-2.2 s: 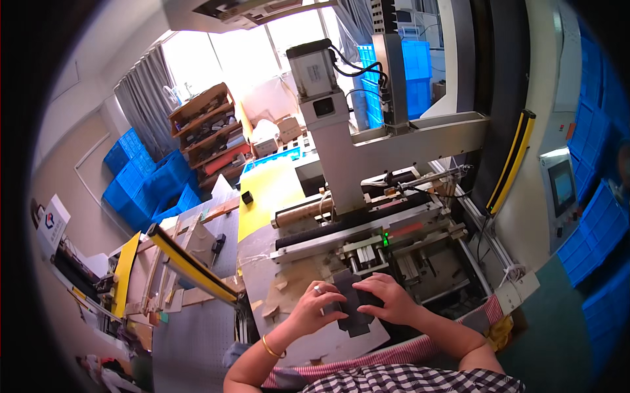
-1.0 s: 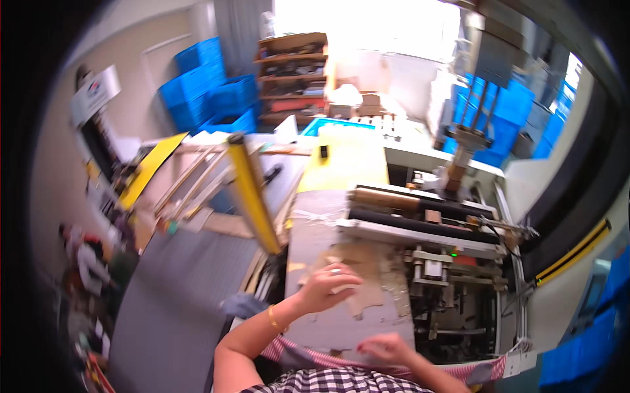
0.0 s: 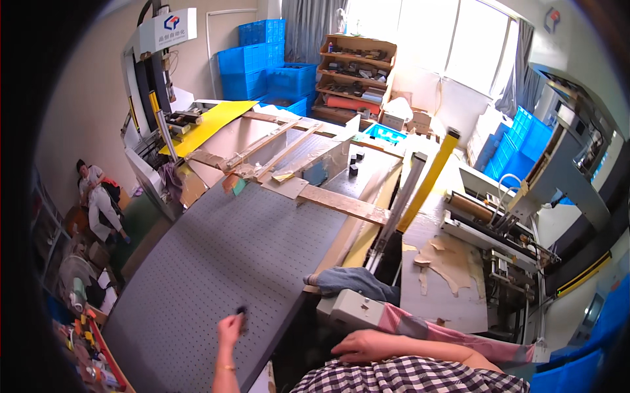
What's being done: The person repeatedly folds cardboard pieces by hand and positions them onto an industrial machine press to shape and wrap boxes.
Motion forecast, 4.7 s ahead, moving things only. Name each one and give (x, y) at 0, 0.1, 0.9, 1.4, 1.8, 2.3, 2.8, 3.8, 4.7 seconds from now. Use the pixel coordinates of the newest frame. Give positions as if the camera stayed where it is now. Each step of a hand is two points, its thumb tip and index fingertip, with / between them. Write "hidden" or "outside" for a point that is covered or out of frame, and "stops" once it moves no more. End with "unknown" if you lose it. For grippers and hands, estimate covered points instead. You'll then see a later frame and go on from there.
black cardboard box blank: (241, 317) (306, 301) (500, 287) (513, 233) (516, 214) hidden hidden hidden hidden
black cardboard box blank: hidden hidden hidden hidden hidden (232, 391) (193, 379) (566, 303) (538, 207)
left hand: (241, 315)/(243, 324) (297, 305)/(294, 305) (484, 296)/(491, 284) (502, 233)/(506, 213) (515, 208)/(519, 182) (289, 284)/(289, 285) (195, 388)/(193, 387) (482, 309)/(484, 303) (507, 206)/(512, 186)
right hand: (344, 360)/(334, 352) (364, 341)/(356, 329) (496, 296)/(501, 276) (513, 238)/(515, 222) (537, 201)/(539, 195) (413, 349)/(403, 347) (320, 368)/(311, 364) (483, 318)/(482, 303) (517, 210)/(521, 195)

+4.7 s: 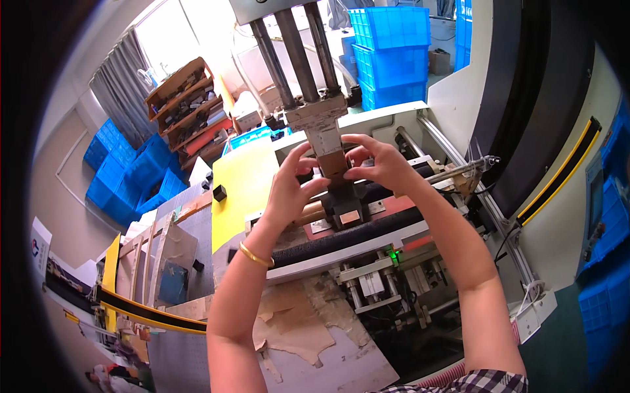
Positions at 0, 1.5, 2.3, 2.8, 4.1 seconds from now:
black cardboard box blank: hidden outside outside (347, 286) hidden
left hand: (326, 183)/(312, 145) outside outside/(337, 388) (334, 304)/(328, 280) outside
right hand: (349, 173)/(344, 140) outside (365, 383)/(355, 361) (362, 298)/(356, 254) outside

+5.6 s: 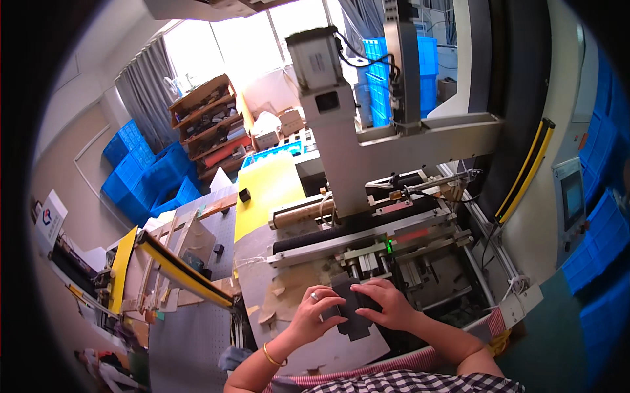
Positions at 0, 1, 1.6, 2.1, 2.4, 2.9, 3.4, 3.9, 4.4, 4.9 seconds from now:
black cardboard box blank: (352, 309) (338, 189) hidden hidden hidden hidden hidden hidden hidden hidden
black cardboard box blank: hidden hidden outside outside (244, 386) (347, 354) (354, 256) (349, 182) hidden hidden
left hand: (345, 320)/(344, 302) (338, 251)/(331, 223) outside outside (245, 392)/(239, 386) (336, 359)/(337, 350) (342, 271)/(337, 243) (342, 181)/(328, 146) (228, 350)/(229, 348) outside
right hand: (359, 313)/(355, 286) (355, 255)/(353, 255) outside outside (270, 389)/(257, 376) (359, 352)/(352, 330) (366, 264)/(361, 230) (355, 165)/(359, 142) (321, 391)/(316, 389) outside

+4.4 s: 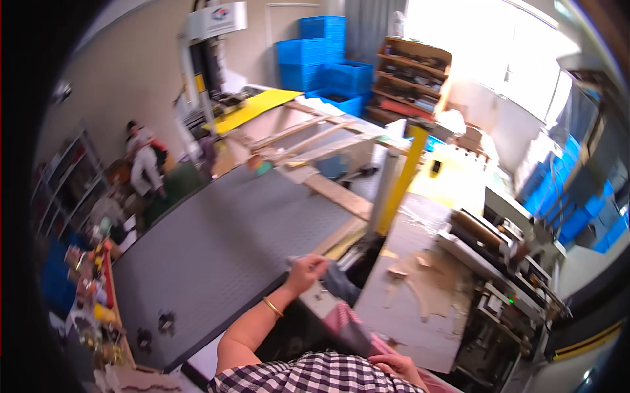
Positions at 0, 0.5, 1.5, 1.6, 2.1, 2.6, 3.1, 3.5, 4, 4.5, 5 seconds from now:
black cardboard box blank: (166, 323) (170, 321) (491, 387) (502, 382) (559, 286) (559, 247) hidden hidden hidden hidden hidden
black cardboard box blank: (145, 341) (145, 341) hidden hidden hidden hidden hidden (168, 321) (197, 282) (401, 371) (522, 327)
left hand: (326, 263)/(327, 262) (172, 335)/(167, 329) (427, 362)/(433, 357) (431, 360)/(438, 353) (482, 303)/(497, 288) (527, 236)/(539, 210) (349, 271)/(351, 267) (177, 330)/(171, 326) (221, 279)/(222, 285) (399, 351)/(398, 339) (459, 328)/(471, 318)
right hand: (376, 364)/(371, 359) (267, 341)/(263, 333) (443, 374)/(450, 347) (447, 370)/(455, 343) (495, 309)/(509, 290) (533, 245)/(541, 228) (378, 361)/(372, 357) (284, 341)/(276, 331) (289, 336)/(284, 328) (409, 358)/(412, 341) (473, 334)/(489, 315)

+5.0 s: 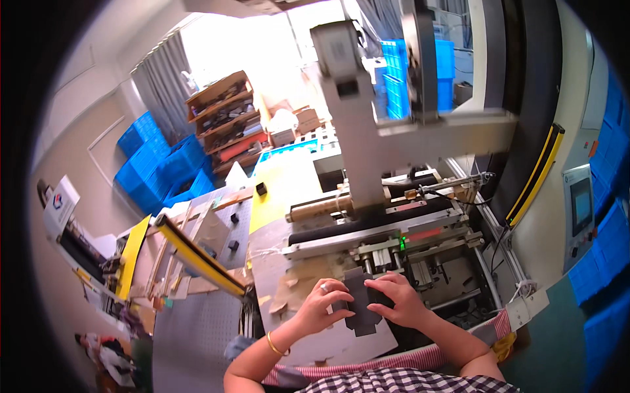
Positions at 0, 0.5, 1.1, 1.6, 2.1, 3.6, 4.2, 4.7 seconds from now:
black cardboard box blank: (359, 302) (366, 192) hidden hidden hidden hidden hidden hidden
black cardboard box blank: hidden hidden hidden outside outside (362, 175) hidden hidden
left hand: (351, 314)/(351, 299) (355, 188)/(348, 163) (285, 306)/(283, 299) outside outside (355, 184)/(345, 155) (283, 311)/(282, 302) outside
right hand: (370, 308)/(369, 281) (373, 183)/(373, 161) (337, 356)/(332, 355) outside outside (373, 176)/(373, 158) (334, 367)/(327, 363) outside

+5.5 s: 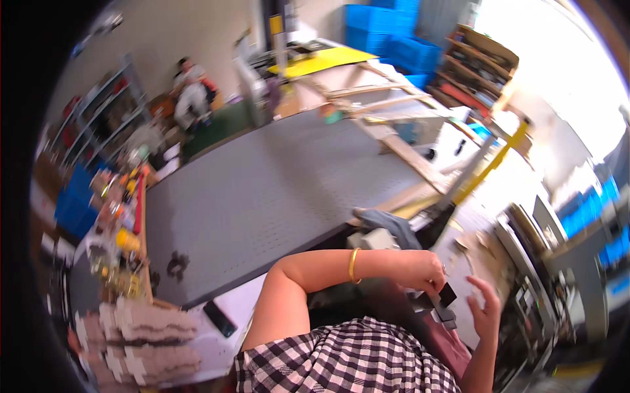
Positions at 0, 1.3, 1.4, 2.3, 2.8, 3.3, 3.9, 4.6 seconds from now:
black cardboard box blank: (442, 303) (578, 260) (582, 259) hidden hidden hidden hidden hidden
black cardboard box blank: (178, 265) hidden hidden (208, 248) (279, 219) (487, 327) (538, 305) (565, 257)
left hand: (429, 294)/(431, 291) (562, 248)/(577, 230) (564, 248)/(580, 228) (205, 262)/(200, 256) (279, 222)/(279, 225) (476, 314)/(482, 308) (511, 303)/(526, 295) (564, 250)/(579, 228)
right hand: (465, 299)/(468, 281) (569, 256)/(577, 246) (576, 254)/(582, 245) (343, 288)/(336, 279) (351, 286)/(346, 275) (469, 325)/(477, 310) (522, 312)/(539, 298) (583, 262)/(588, 256)

